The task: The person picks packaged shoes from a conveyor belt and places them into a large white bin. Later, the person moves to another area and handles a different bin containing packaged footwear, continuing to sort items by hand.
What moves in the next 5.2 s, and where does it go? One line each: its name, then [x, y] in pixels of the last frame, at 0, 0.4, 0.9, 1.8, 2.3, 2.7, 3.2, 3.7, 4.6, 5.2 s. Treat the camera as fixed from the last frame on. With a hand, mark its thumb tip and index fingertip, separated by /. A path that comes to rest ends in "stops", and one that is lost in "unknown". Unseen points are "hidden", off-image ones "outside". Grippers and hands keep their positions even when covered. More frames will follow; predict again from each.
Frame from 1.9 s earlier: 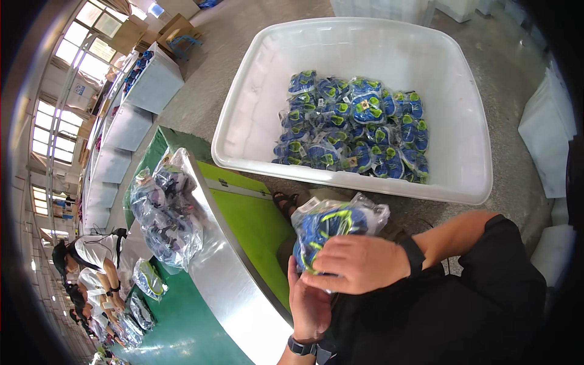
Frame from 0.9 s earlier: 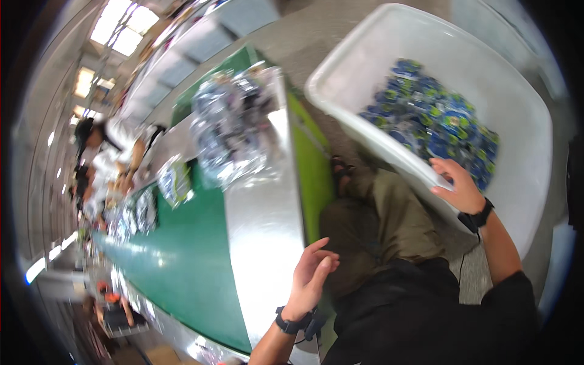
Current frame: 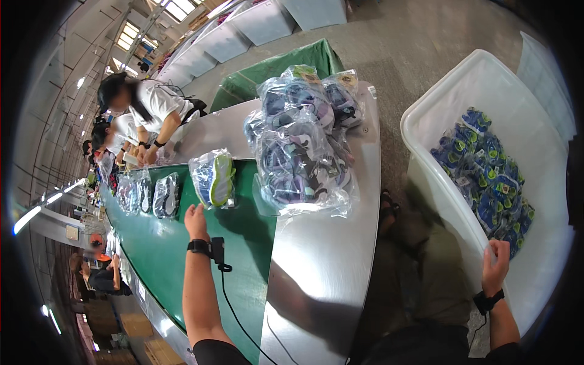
bagged blue and green shoes: [213, 180] [216, 179] [260, 255] [319, 272] [440, 294] [517, 238] [484, 237] [477, 234] stops
left hand: [200, 202]/[194, 202] [207, 197]/[209, 201] [243, 270]/[225, 256] [297, 299]/[289, 274] [419, 323]/[412, 294] [357, 310]/[353, 289] [332, 298]/[331, 286] [331, 299]/[331, 287] [344, 298]/[348, 282] [341, 296]/[348, 282]
right hand: [490, 251]/[493, 245] [489, 252]/[493, 245] [484, 250]/[490, 239] [454, 304]/[467, 283] [449, 342]/[446, 339] [532, 266]/[546, 240] [512, 262]/[518, 243] [505, 274]/[507, 262] [499, 246]/[498, 246] [501, 245]/[500, 247]

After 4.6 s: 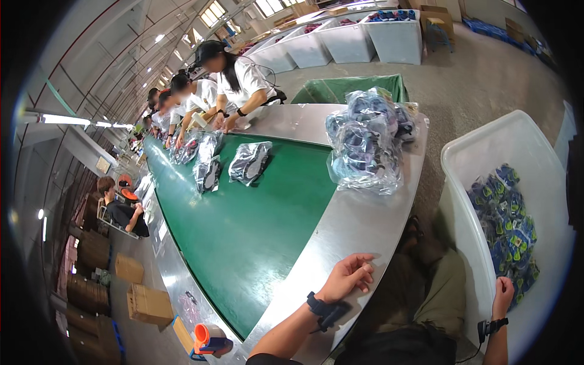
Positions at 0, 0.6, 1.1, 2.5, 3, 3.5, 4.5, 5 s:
bagged black and red shoes: [249, 162] [249, 162] [249, 162] hidden [277, 190] [283, 200] hidden hidden
left hand: [368, 267]/[373, 257] [366, 265]/[374, 257] [287, 207]/[290, 200] [285, 186]/[270, 165] [253, 209]/[274, 204] [260, 201]/[275, 199] [341, 228]/[351, 227] [336, 230]/[347, 230]
right hand: [500, 280]/[499, 281] [502, 280]/[501, 283] [495, 285]/[495, 286] [490, 288]/[490, 288] [496, 285]/[496, 284] [496, 284]/[497, 283] [487, 281]/[488, 282] [487, 282]/[488, 282]

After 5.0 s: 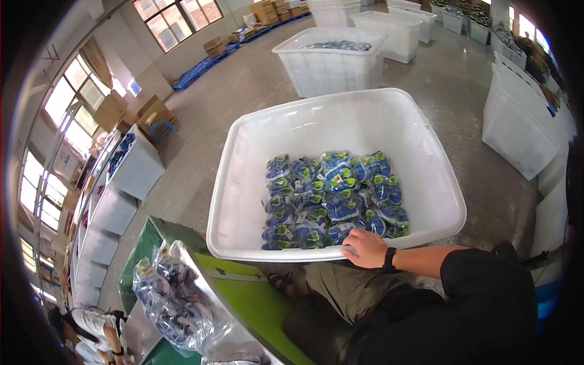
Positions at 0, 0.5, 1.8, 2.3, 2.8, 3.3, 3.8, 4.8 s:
white bin of blue shoes: [334, 182] [334, 182] [334, 182] [334, 182] [334, 182] [304, 200] [305, 192] [288, 185]
left hand: outside/[242, 357] outside outside outside outside [219, 254]/[204, 267] [200, 258]/[210, 263] [190, 229]/[191, 221]
right hand: [344, 252]/[347, 247] [346, 251]/[348, 246] [347, 233]/[351, 232] [344, 234]/[347, 233] [342, 248]/[337, 234] [350, 259]/[341, 243] [326, 280]/[311, 265] [271, 276]/[273, 267]

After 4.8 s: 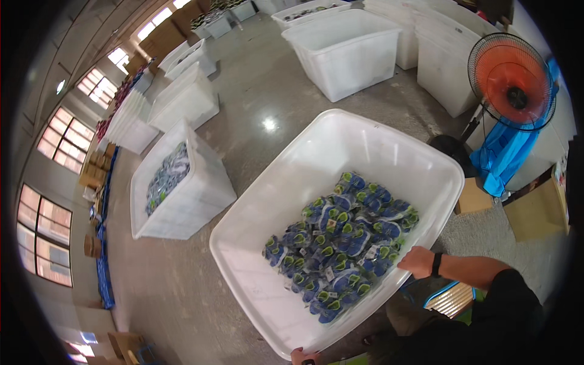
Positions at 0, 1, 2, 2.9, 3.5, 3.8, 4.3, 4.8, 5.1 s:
white bin of blue shoes: [336, 233] [327, 250] [125, 134] stops
white bin of black and red shoes: [193, 62] [193, 62] [193, 62] [193, 62] [193, 62] [193, 62] [193, 62] [193, 62] [135, 135]
left hand: [319, 348]/[307, 347] [287, 320]/[287, 314] [198, 307]/[203, 309] [163, 205]/[164, 206] [156, 178]/[158, 178] [147, 147]/[149, 148] [149, 143]/[150, 143] [143, 140]/[145, 141] [144, 138]/[145, 141]
right hand: [413, 267]/[406, 265] [367, 309]/[365, 304] [249, 251]/[252, 246] [220, 136]/[222, 137] [192, 110]/[194, 111] [200, 107]/[202, 109] [174, 78]/[175, 79] [165, 79]/[166, 79] [158, 89]/[159, 89]

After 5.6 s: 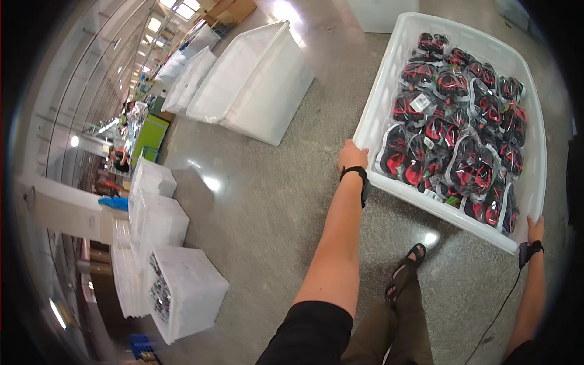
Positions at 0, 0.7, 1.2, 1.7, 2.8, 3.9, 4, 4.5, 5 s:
white bin of black and red shoes: [454, 130] [449, 169] [448, 242] [439, 252] [438, 240] [451, 235] [451, 234] [452, 231] [447, 226]
left hand: [366, 151]/[351, 148] [387, 293]/[370, 295] [444, 358]/[430, 364] [466, 355]/[462, 355] [461, 358]/[465, 347] [444, 356]/[445, 343] [442, 354]/[446, 339] [439, 348]/[441, 340] [440, 345]/[442, 342]
right hand: [532, 215]/[537, 215] [539, 217]/[542, 205] [549, 219]/[549, 204] [543, 193]/[538, 198] [542, 161]/[533, 173] [547, 170]/[536, 181] [548, 171]/[537, 181] [551, 173]/[541, 185] [544, 170]/[537, 175]

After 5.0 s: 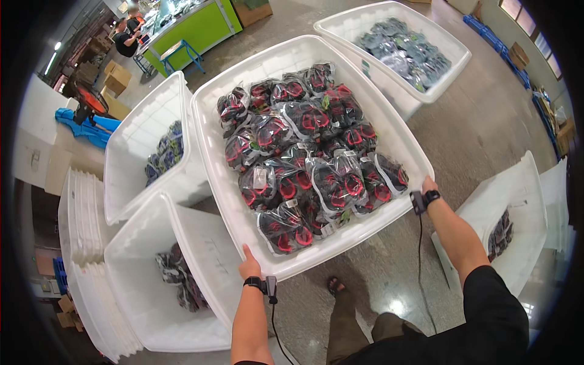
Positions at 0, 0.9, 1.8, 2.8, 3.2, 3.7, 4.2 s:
white bin of black and red shoes: [308, 157] [298, 194] [289, 234] [292, 220] stops
left hand: [245, 245]/[252, 266] [227, 284]/[236, 301] [221, 304]/[228, 325] [168, 315]/[173, 322] [140, 232]/[141, 237] [151, 203]/[152, 209] [155, 160]/[153, 164]
right hand: [427, 173]/[422, 183] [421, 215]/[420, 227] [411, 249]/[409, 264] [316, 269]/[315, 276] [292, 260]/[294, 263] [276, 235]/[275, 238] [214, 145]/[216, 149]

